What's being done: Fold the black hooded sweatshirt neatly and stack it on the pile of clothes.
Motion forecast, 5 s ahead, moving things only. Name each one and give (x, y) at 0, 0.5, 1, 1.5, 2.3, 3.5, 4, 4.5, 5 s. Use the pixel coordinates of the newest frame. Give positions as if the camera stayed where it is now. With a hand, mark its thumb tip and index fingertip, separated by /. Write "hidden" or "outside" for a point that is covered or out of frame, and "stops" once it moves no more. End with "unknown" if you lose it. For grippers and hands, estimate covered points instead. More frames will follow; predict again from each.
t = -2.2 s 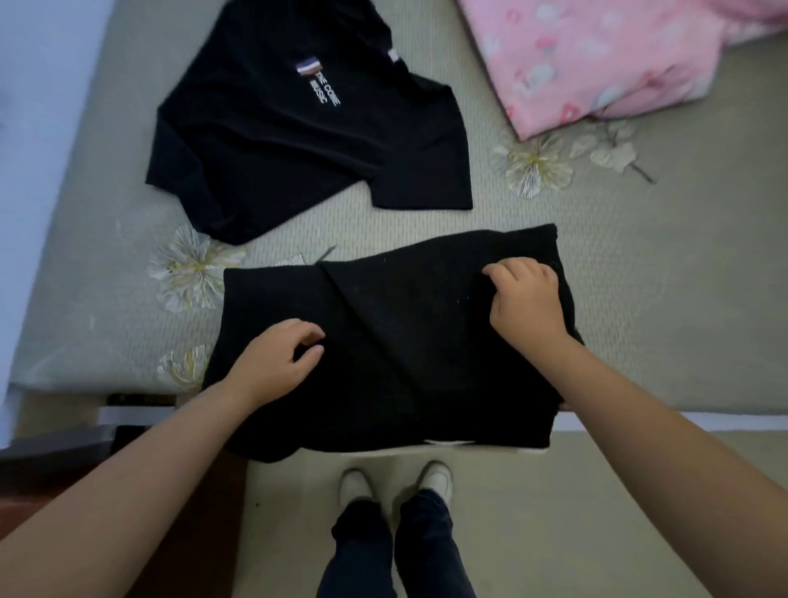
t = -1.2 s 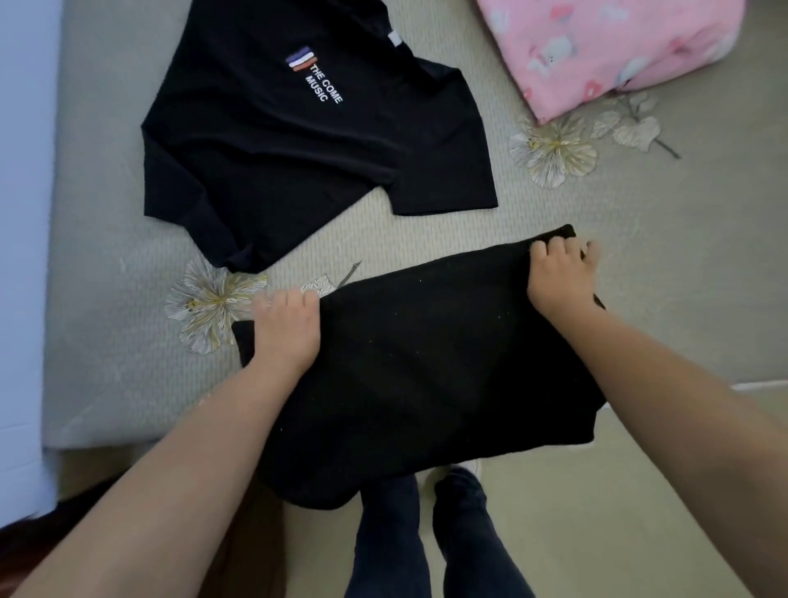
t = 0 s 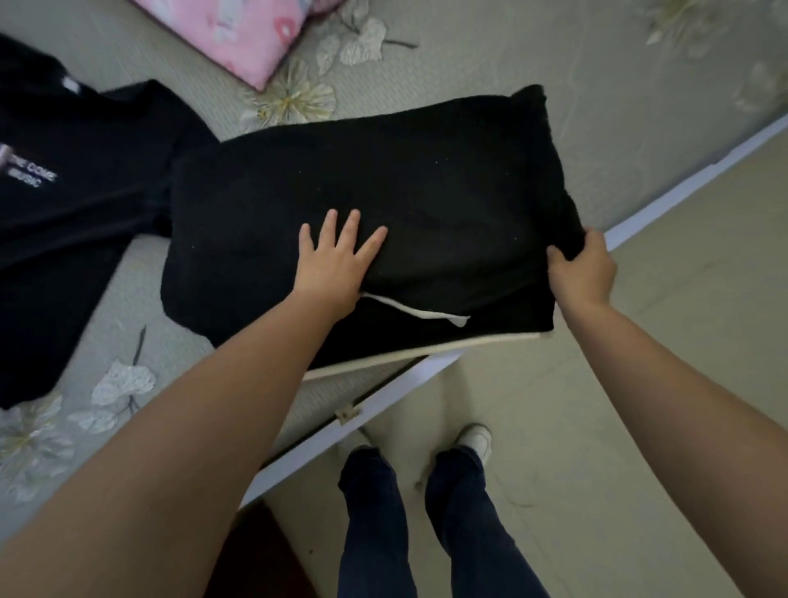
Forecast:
black hooded sweatshirt: (369, 228) (387, 213) (370, 203) outside hidden hidden hidden hidden outside
left hand: (365, 287)/(379, 218) (353, 362)/(343, 272) (304, 285)/(316, 239) (331, 21)/outside unknown
right hand: (554, 244)/(571, 229) (448, 353)/(395, 301) (437, 282)/(421, 240) (762, 84)/outside unknown

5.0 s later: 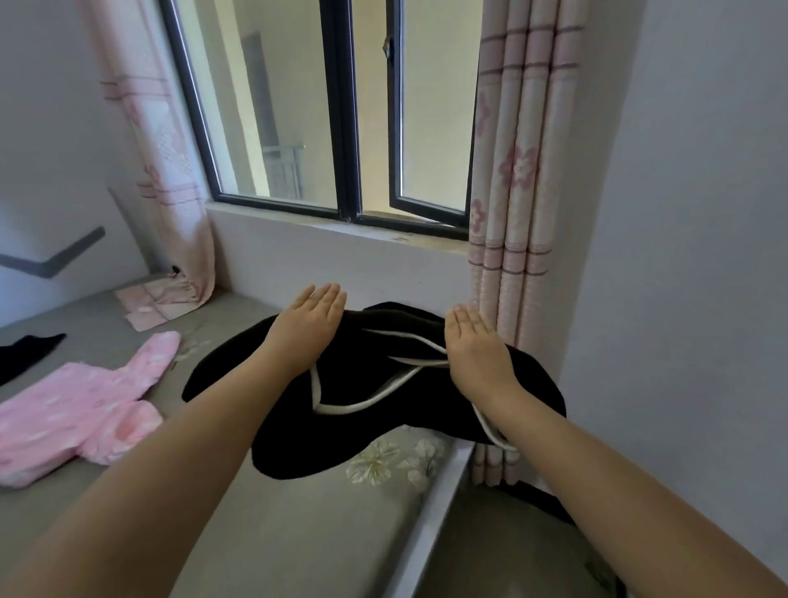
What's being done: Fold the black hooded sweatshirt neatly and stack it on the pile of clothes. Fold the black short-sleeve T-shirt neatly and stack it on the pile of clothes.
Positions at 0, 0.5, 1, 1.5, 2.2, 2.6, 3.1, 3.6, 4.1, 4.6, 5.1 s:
black hooded sweatshirt: (382, 376) (395, 292) (403, 324) (408, 318) hidden hidden hidden hidden hidden hidden hidden
left hand: (326, 313)/(344, 279) (365, 255)/(374, 239) (364, 362)/(379, 342) (333, 349)/(329, 337) outside unknown
right hand: (462, 338)/(451, 299) (436, 278)/(434, 262) (400, 372)/(403, 353) (369, 356)/(365, 339) (81, 594)/(30, 568) unknown

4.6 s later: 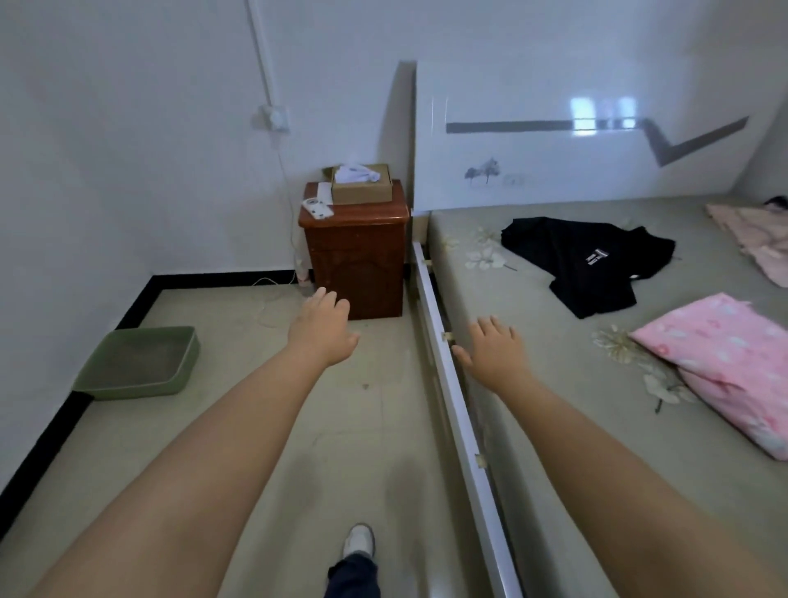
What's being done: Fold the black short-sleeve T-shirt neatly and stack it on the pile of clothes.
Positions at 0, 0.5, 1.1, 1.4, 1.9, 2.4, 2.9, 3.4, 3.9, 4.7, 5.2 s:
black short-sleeve printed T-shirt: (589, 259) (589, 259) (589, 259) (589, 259) (571, 256) (549, 265) (526, 324) (533, 330) (551, 295) (480, 142) (477, 163)
left hand: (358, 328)/(341, 302) (462, 223)/(460, 209) (517, 223)/(519, 216) (523, 246)/(530, 241) (512, 248)/(513, 246) (499, 265)/(494, 266) (570, 306)/(579, 310) (597, 315)/(598, 318) (615, 254)/(614, 245) (526, 57)/(535, 59) (522, 93)/(526, 95)
right hand: (455, 343)/(469, 318) (532, 261)/(551, 255) (551, 252)/(568, 260) (545, 263)/(562, 270) (547, 276)/(551, 280) (524, 305)/(526, 301) (582, 364)/(593, 370) (581, 366)/(579, 362) (635, 354)/(631, 359) (591, 91)/(603, 105) (595, 156)/(599, 166)

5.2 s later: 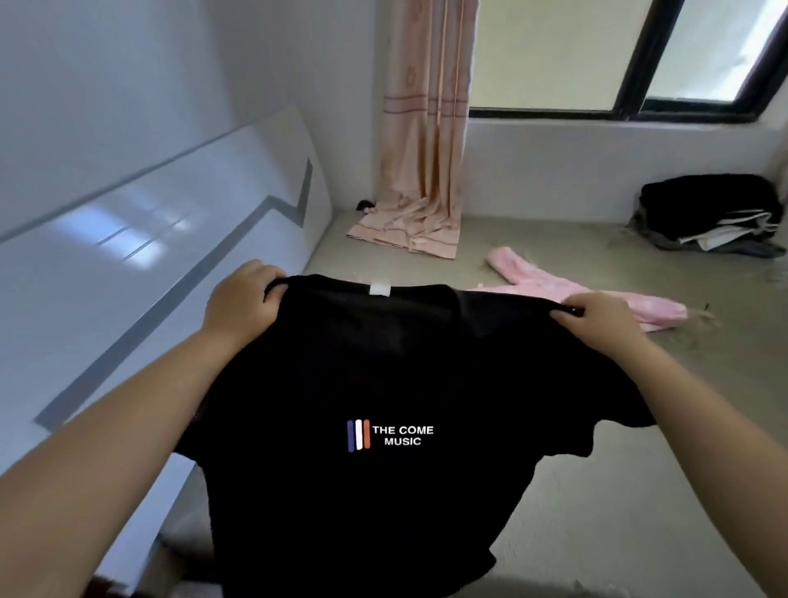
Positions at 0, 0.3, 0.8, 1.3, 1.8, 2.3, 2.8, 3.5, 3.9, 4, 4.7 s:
black short-sleeve printed T-shirt: (388, 462) (392, 415) (399, 392) (392, 412) (387, 424) (394, 421) (391, 429) (396, 420) (390, 418) (392, 416) (383, 398)
left hand: (279, 282)/(282, 279) (326, 300)/(326, 302) (346, 323)/(350, 321) (392, 386)/(389, 370) (403, 495)/(402, 466) (404, 494)/(401, 465) (388, 518)/(375, 492) (276, 503)/(282, 482) (304, 395)/(303, 398) (305, 381)/(312, 385) (295, 368)/(276, 376)
right hand: (552, 311)/(557, 316) (497, 339)/(500, 345) (477, 328)/(485, 336) (468, 374)/(477, 364) (472, 493)/(483, 486) (523, 518)/(529, 534) (517, 565)/(524, 557) (404, 473)/(408, 455) (358, 393)/(364, 379) (358, 389)/(365, 375) (358, 388)/(368, 383)

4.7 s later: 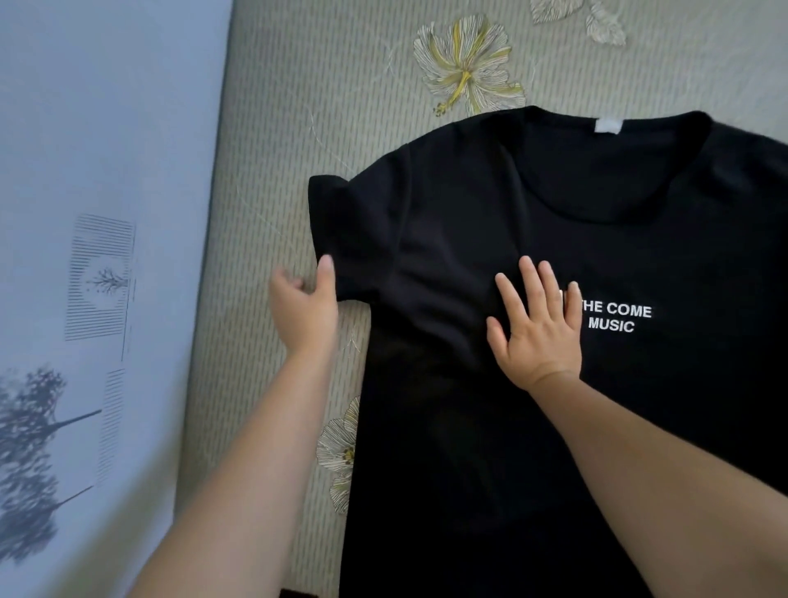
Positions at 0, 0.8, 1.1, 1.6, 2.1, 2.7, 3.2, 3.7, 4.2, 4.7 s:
black short-sleeve printed T-shirt: (573, 395) (562, 365) (561, 371) (621, 392) (638, 412) (609, 397) (609, 397) (597, 386) (623, 378) (596, 370)
left hand: (321, 255)/(279, 262) (321, 191)/(304, 181) (345, 223)/(312, 212) (409, 200)/(389, 178) (443, 242)/(442, 208) (477, 244)/(453, 195) (609, 292)/(604, 236) (636, 307)/(618, 252) (629, 308)/(614, 253) (652, 310)/(604, 263)
right hand: (489, 317)/(502, 274) (493, 316)/(506, 288) (491, 318)/(505, 291) (495, 316)/(500, 279) (580, 352)/(589, 319) (571, 341)/(575, 314) (764, 345)/(761, 321) outside outside (771, 333)/(767, 307)

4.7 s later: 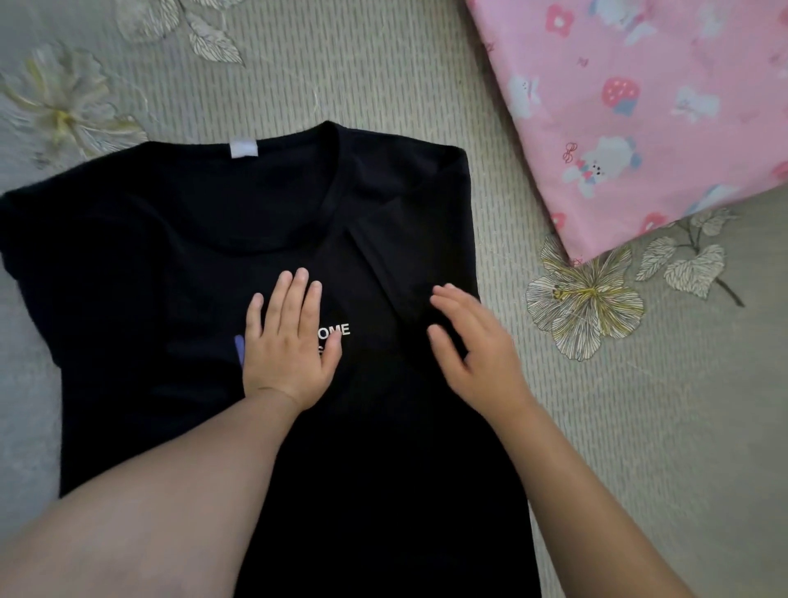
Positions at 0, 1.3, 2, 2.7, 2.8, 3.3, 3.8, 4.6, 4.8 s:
black short-sleeve printed T-shirt: (295, 407) (289, 412) (302, 419) (302, 419) (302, 419) (303, 453) (302, 437) (305, 508) (305, 474)
left hand: (338, 328)/(306, 284) (331, 329)/(303, 295) (335, 322)/(307, 270) outside/(271, 581) outside outside outside outside outside
right hand: (431, 326)/(431, 299) (468, 166)/(474, 146) (385, 390)/(395, 351) (484, 556)/(516, 515) outside/(560, 593) outside outside outside outside/(597, 588)

